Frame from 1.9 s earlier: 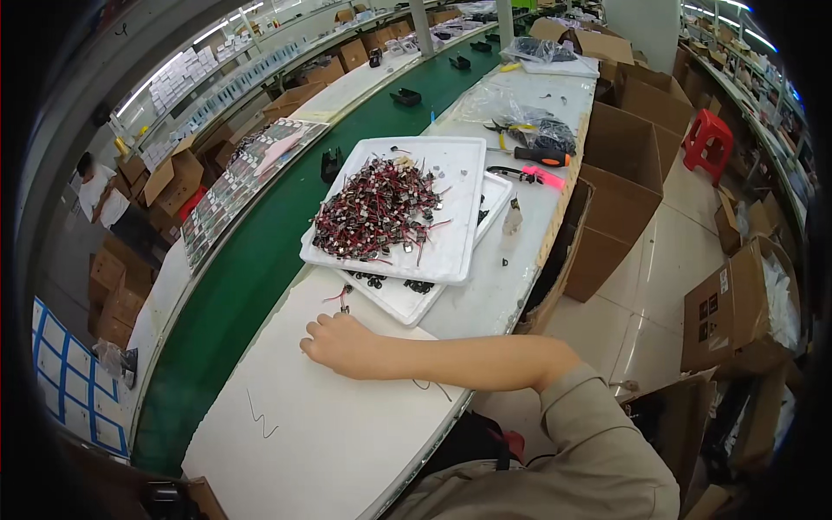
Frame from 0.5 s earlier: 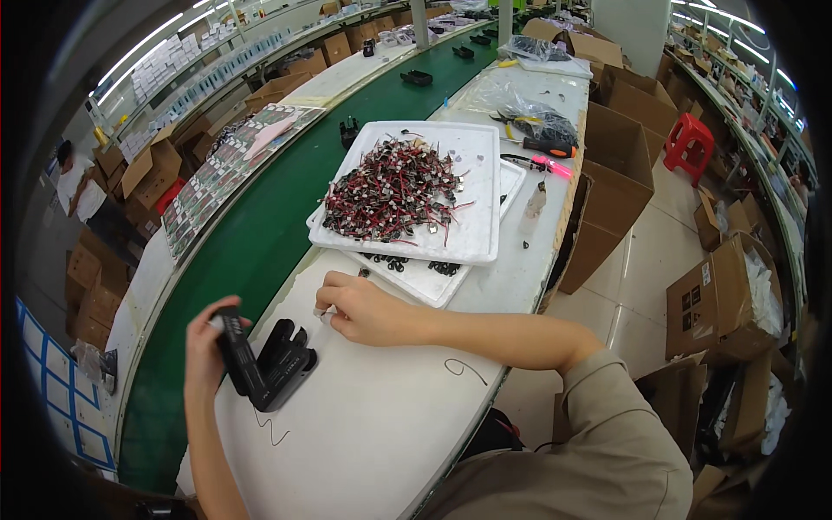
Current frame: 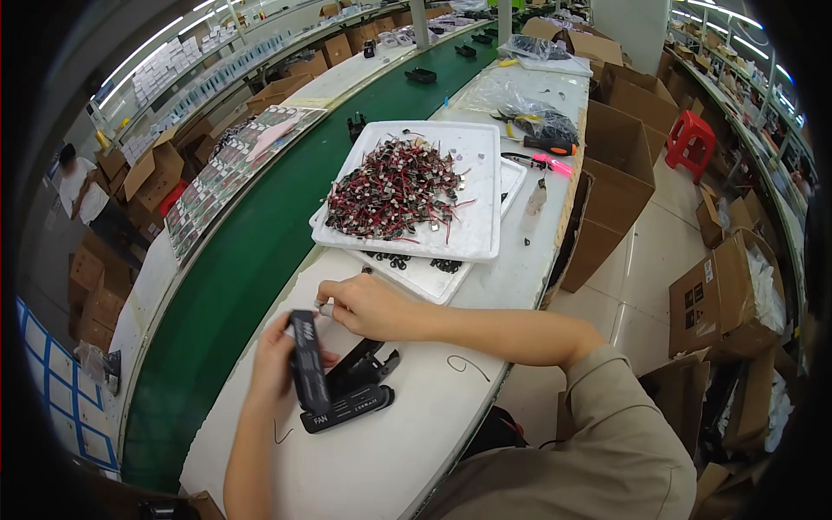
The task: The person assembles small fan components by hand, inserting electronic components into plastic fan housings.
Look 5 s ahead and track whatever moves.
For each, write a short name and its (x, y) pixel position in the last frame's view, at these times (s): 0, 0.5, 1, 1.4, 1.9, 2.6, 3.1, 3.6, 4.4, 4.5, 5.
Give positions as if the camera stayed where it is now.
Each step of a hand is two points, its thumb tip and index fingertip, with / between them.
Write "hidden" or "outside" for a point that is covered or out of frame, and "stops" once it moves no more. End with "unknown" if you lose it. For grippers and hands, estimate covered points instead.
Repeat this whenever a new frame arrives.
black plastic fan housing: (308, 361) (316, 327) (320, 325) (301, 325) (290, 323) (299, 323) (305, 324) (306, 324) (262, 214) (260, 210) (266, 208)
small component with red wires: hidden (326, 297) (326, 289) (329, 292) (341, 310) (306, 279) (316, 297) (316, 297) hidden hidden hidden
left hand: (297, 335)/(312, 313) (313, 325)/(301, 288) (304, 337)/(318, 299) (325, 334)/(302, 306) (339, 346)/(315, 315) (353, 348)/(324, 315) (353, 345)/(329, 318) (353, 345)/(331, 323) (285, 223)/(271, 227) (278, 219)/(262, 216) (352, 366)/(347, 331)
right hand: (337, 308)/(328, 302) (328, 301)/(333, 290) (339, 287)/(332, 277) (342, 287)/(330, 279) (372, 314)/(346, 313) (318, 282)/(310, 270) (322, 295)/(323, 281) (326, 299)/(324, 291) (332, 304)/(323, 294) (331, 303)/(323, 293) (371, 259)/(354, 258)

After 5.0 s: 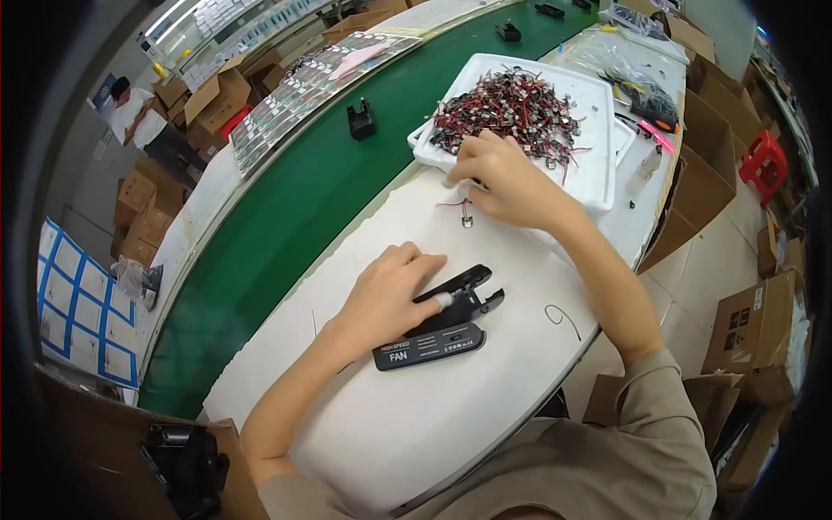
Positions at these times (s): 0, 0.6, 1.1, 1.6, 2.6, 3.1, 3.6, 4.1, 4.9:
black plastic fan housing: (451, 302) (392, 265) (403, 265) (414, 267) (418, 273) stops
small component with red wires: (465, 217) (452, 215) (421, 210) (429, 230) (425, 247) hidden hidden hidden (426, 246)
left hand: (435, 300)/(436, 261) (406, 289)/(384, 231) (417, 299)/(407, 257) (432, 299)/(420, 272) (446, 315)/(431, 272) (449, 315)/(425, 277) (437, 318)/(427, 276) (442, 316)/(426, 273) (450, 313)/(426, 288)
right hand: (478, 187)/(458, 183) (468, 218)/(454, 210) (433, 212)/(417, 203) (444, 231)/(435, 218) (442, 242)/(426, 219) (446, 240)/(417, 222) (436, 252)/(405, 225) (439, 247)/(420, 223) (444, 243)/(424, 211)

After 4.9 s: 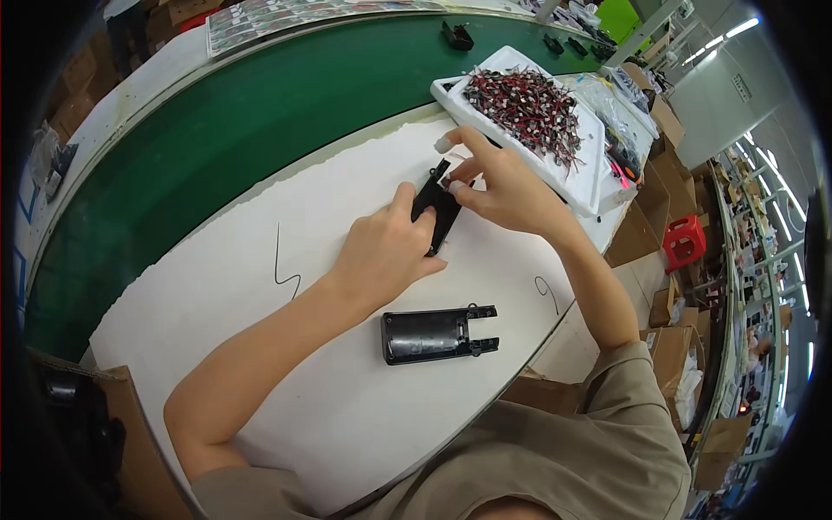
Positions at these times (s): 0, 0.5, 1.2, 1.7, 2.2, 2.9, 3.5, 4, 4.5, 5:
black plastic fan housing: (437, 208) (428, 163) (450, 40) stops
black plastic fan housing: (434, 334) (434, 334) (434, 334) (457, 302) (417, 230) (398, 260) (404, 272) (437, 224) (419, 207) (428, 214)
bunch of red-wired components: hidden hidden hidden (561, 104) (588, 96) (484, 175) stops
small component with red wires: hidden hidden hidden hidden hidden hidden (497, 225) (503, 201) (437, 165) (452, 159)
left hand: (433, 264)/(416, 230) (419, 211)/(404, 171) (385, 95)/(373, 69) (430, 331)/(441, 266) (403, 262)/(402, 199) (384, 300)/(361, 238) (397, 311)/(395, 199) (408, 267)/(399, 196) (454, 230)/(420, 183) (429, 218)/(440, 179)
right hand: (458, 189)/(449, 150) (491, 169)/(491, 120) (534, 135)/(539, 114) (530, 122)/(530, 104) (558, 104)/(554, 88) (521, 164)/(509, 148) (515, 243)/(503, 222) (498, 214)/(500, 201) (462, 186)/(458, 163) (458, 183)/(474, 141)

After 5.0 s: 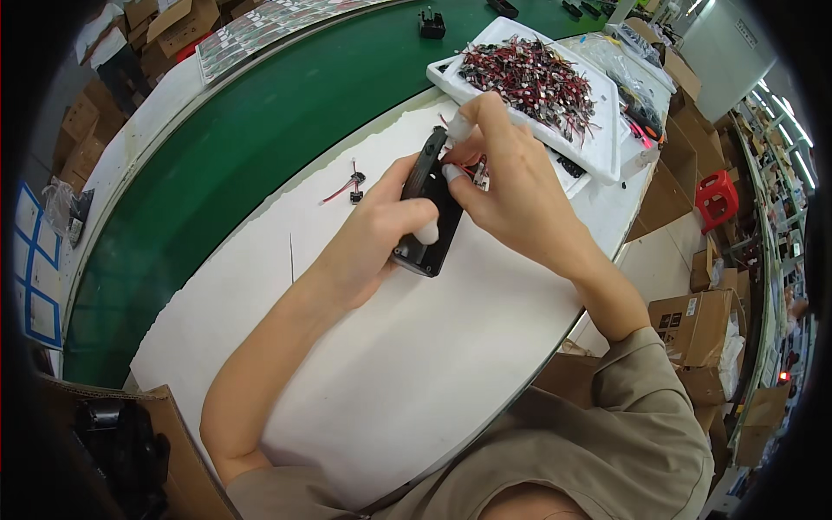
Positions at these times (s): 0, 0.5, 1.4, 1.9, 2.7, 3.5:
black plastic fan housing: (429, 208) (423, 214) (420, 215) (406, 140) (474, 10) (474, 10)
small component with red wires: (447, 147) (443, 158) (428, 168) hidden hidden hidden
left hand: (428, 213)/(442, 168) (415, 186)/(449, 173) (398, 162)/(446, 194) (401, 120)/(414, 120) (351, 102)/(328, 98) (152, 423)/(127, 430)
right hand: (459, 170)/(466, 124) (457, 176)/(459, 121) (455, 171)/(436, 120) (514, 138)/(514, 76) (448, 206)/(433, 176) (417, 251)/(407, 243)

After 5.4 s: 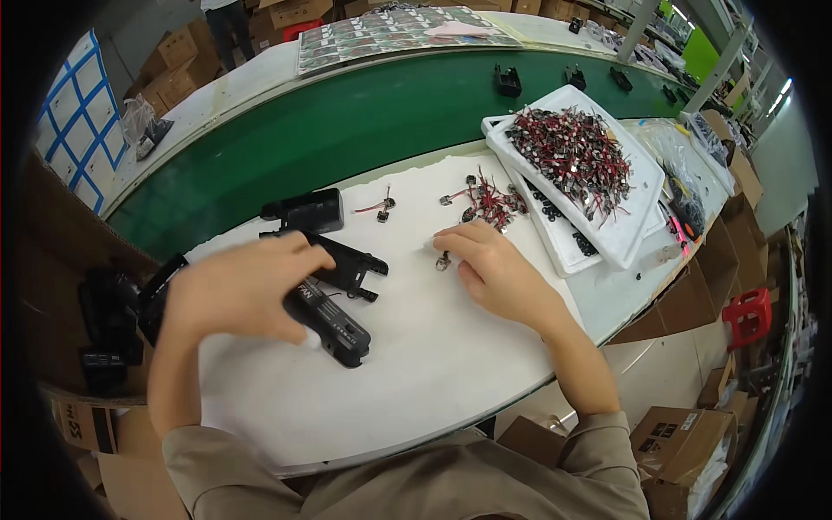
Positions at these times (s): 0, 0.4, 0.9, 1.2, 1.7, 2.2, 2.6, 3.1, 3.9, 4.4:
black plastic fan housing: (307, 211) (321, 209) (355, 224) (360, 216) (349, 170) (387, 201) (394, 215) (401, 218) (402, 220) (395, 217)
black plastic fan housing: (326, 322) (299, 356) stops
small component with red wires: (385, 204) (384, 205) (440, 186) (429, 181) (447, 161) (435, 169) (423, 180) stops
left hand: (310, 330)/(324, 260) (329, 231)/(328, 193) (335, 246)/(390, 233) (381, 234)/(329, 174) (385, 160)/(361, 132) (403, 206)/(404, 164) (384, 158)/(421, 189) (397, 165)/(433, 188) (393, 171)/(431, 199) (397, 175)/(424, 209)
right hand: (461, 264)/(440, 246) (405, 203)/(385, 197) (454, 190)/(440, 182) (440, 190)/(434, 185) (444, 172)/(445, 162) (437, 180)/(433, 169) (429, 193)/(433, 186) (431, 187)/(438, 193) (430, 197)/(435, 189) (426, 195)/(427, 187)

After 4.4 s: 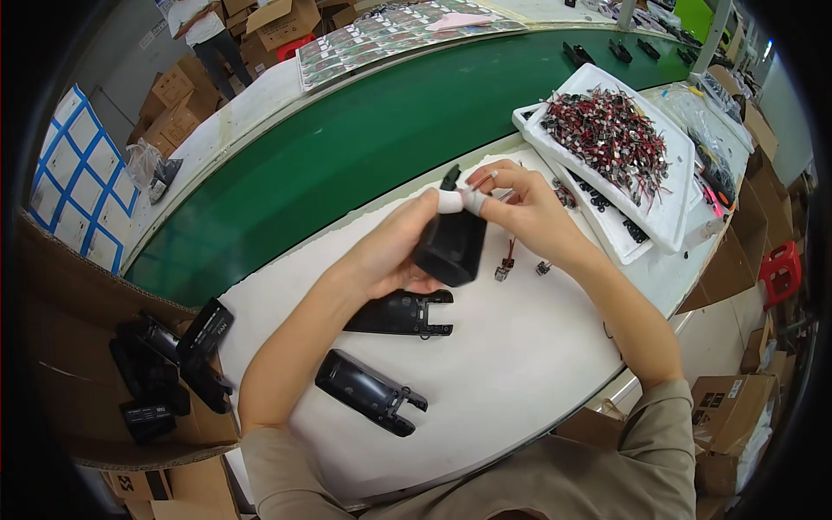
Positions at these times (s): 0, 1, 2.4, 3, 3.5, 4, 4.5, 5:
black plastic fan housing: (452, 237) (457, 92) stops
black plastic fan housing: (398, 313) (415, 308) (436, 243) (434, 252) (438, 255) stops
small component with red wires: hidden (501, 203) (466, 202) (470, 207) (469, 206) (467, 211) stops
left hand: (443, 188)/(476, 220) (403, 317)/(398, 227) (455, 257)/(465, 196) (443, 221)/(474, 205) (446, 213)/(475, 211) (428, 195)/(476, 216) (434, 203)/(472, 213) (438, 209)/(474, 212)
right hand: (475, 205)/(473, 194) (499, 193)/(484, 179) (487, 212)/(481, 196) (485, 210)/(501, 170) (485, 208)/(503, 171) (481, 214)/(489, 185) stops

